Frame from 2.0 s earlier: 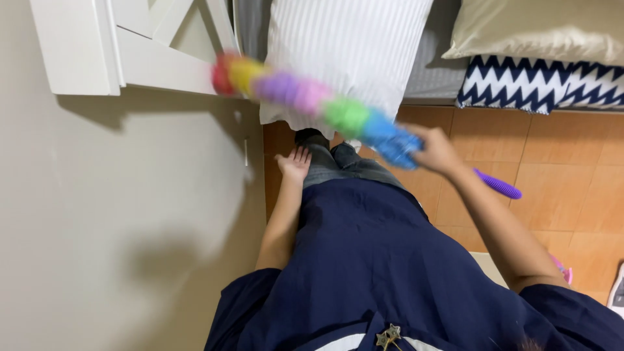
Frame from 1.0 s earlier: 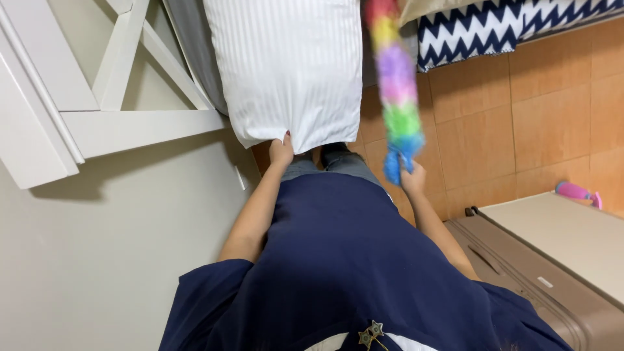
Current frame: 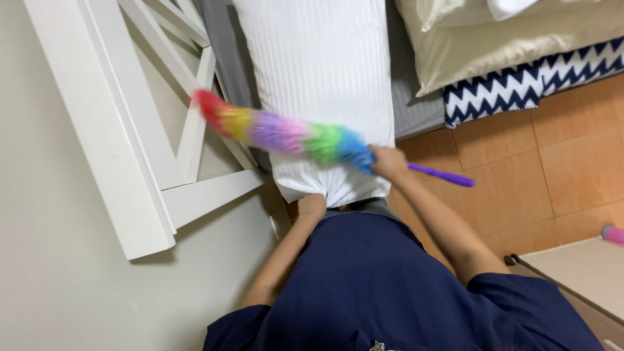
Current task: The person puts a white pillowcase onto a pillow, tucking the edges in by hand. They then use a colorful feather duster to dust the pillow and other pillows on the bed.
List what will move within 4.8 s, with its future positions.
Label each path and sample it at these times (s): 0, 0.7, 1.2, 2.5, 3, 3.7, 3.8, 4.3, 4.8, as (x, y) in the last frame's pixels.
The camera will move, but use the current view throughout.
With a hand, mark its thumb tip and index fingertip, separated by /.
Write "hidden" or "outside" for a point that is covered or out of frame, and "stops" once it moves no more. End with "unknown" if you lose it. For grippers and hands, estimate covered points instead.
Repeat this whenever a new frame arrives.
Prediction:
rainbow feather duster: (324, 142) (411, 68) (394, 53) (383, 64) stops
white striped pillow: (322, 68) (336, 92) (330, 110) (255, 116) (238, 121) (239, 144) (241, 142) (245, 135) (234, 122)
left hand: (324, 197)/(320, 205) (336, 196)/(334, 199) (344, 225)/(344, 229) (262, 196)/(251, 187) (250, 203)/(258, 194) (240, 173)/(191, 178) (249, 185)/(199, 191) (255, 208)/(247, 215) (260, 202)/(213, 186)
right hand: (374, 160)/(371, 149) (418, 112)/(424, 103) (404, 97)/(419, 76) (245, 186)/(240, 181) (226, 210)/(228, 192) (301, 173)/(303, 186) (305, 170)/(304, 191) (308, 175)/(311, 187) (329, 161)/(333, 166)

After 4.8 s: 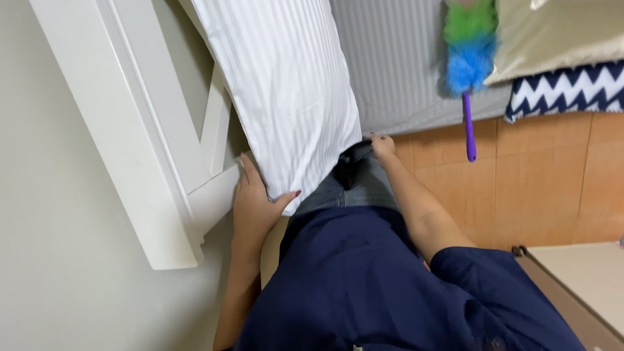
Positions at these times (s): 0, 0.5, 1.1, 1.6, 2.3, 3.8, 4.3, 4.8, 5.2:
white striped pillow: (283, 68) (291, 35) outside outside (270, 14) (279, 26) (284, 22) (264, 9) outside
left hand: (298, 190)/(242, 153) (258, 13)/(235, 9) outside (272, 54)/(214, 50) (265, 124)/(250, 128) (313, 173)/(307, 162) (321, 143)/(307, 141) (276, 149)/(285, 154) (321, 144)/(315, 140)
right hand: (371, 133)/(373, 139) (355, 74)/(354, 75) (325, 41)/(318, 54) (339, 83)/(342, 86) (351, 115)/(356, 118) (362, 118)/(356, 124) (350, 112)/(345, 122) (345, 116)/(347, 126) (386, 113)/(378, 118)

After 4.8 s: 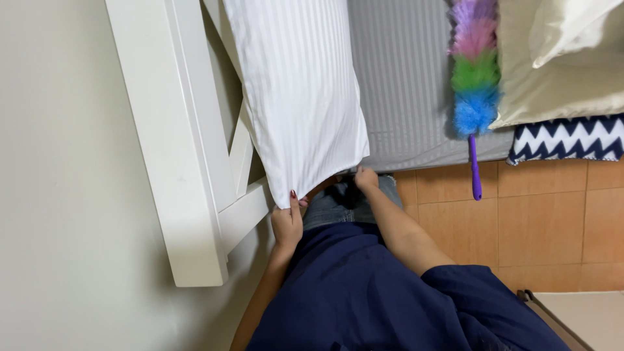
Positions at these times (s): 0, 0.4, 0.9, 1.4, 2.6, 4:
white striped pillow: (297, 68) outside stops
left hand: (295, 194)/(303, 199) (339, 192)/(333, 186) (465, 109)/(452, 106) outside outside outside
right hand: (359, 162)/(359, 171) (399, 163)/(391, 167) (512, 148)/(496, 146) outside outside outside

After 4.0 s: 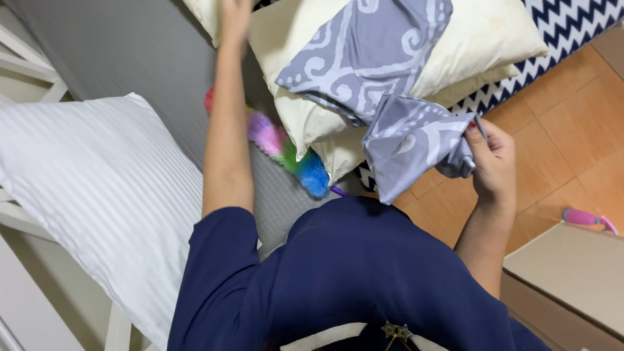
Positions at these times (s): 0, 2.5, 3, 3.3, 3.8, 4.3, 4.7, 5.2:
gray-blue patterned pillowcase: (414, 141) hidden (349, 35) (419, 51) (440, 92) (212, 169) (172, 191) (200, 184)
cream pillow without a case: (429, 49) (302, 109) (294, 126) (301, 121) (305, 126) (188, 181) stops
left hand: outside (240, 187)/(247, 197) (224, 189)/(236, 199) (224, 195)/(244, 210) (248, 199)/(239, 209) (226, 181)/(209, 173) (193, 190)/(180, 185) (255, 188)/(232, 180)

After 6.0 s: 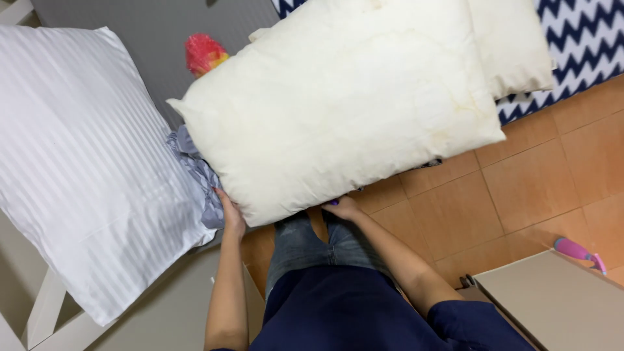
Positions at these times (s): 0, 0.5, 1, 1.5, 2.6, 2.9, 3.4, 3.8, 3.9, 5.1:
rainbow feather duster: (211, 62) (241, 182) (197, 133) (219, 55) (406, 59) (458, 104) (426, 128) (468, 118) (430, 126) (444, 120)
cream pillow without a case: (341, 102) (329, 95) (319, 86) (341, 92) (349, 90) stops
left hand: (217, 191)/(229, 183) (233, 127)/(242, 139) (200, 125)/(193, 116) (214, 111)/(218, 102) (345, 121)/(312, 62) (346, 121)/(310, 65) (346, 124)/(312, 64) (346, 125)/(313, 66) stops
right hand: (322, 208)/(330, 194) (310, 222)/(312, 212) (276, 211)/(271, 190) (271, 188)/(271, 177) (402, 178)/(401, 175) (457, 195)/(455, 190) (442, 218)/(445, 211) (438, 228)/(442, 219) (439, 233)/(446, 223) (465, 216)/(468, 209)

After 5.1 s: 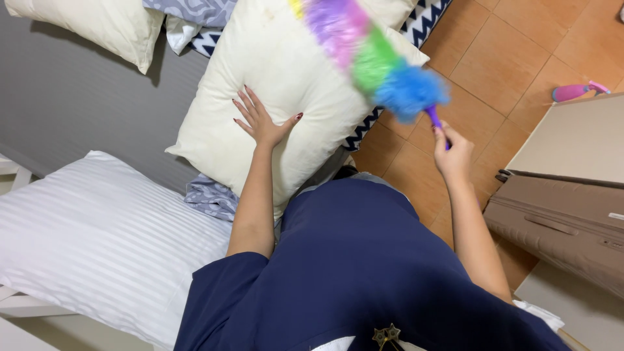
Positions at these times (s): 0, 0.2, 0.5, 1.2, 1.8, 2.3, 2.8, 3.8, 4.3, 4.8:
rainbow feather duster: (375, 62) (430, 25) (417, 23) (410, 63) (425, 71) (475, 78) (505, 68) (339, 88) (296, 127) (415, 24)
left hand: (303, 118)/(247, 89) (305, 118)/(247, 91) (293, 91)/(244, 76) outside outside (411, 76)/(408, 74) (432, 78)/(430, 70) (302, 56)/(319, 55) (258, 126)/(252, 116) (260, 182)/(262, 181)
right hand: (441, 127)/(440, 120) (444, 104)/(443, 104) (430, 121)/(428, 114) (427, 148)/(421, 143) (443, 153)/(438, 148) (477, 168)/(478, 161) (492, 161)/(490, 155) (413, 157)/(401, 158) (320, 146)/(313, 134) (421, 54)/(420, 51)

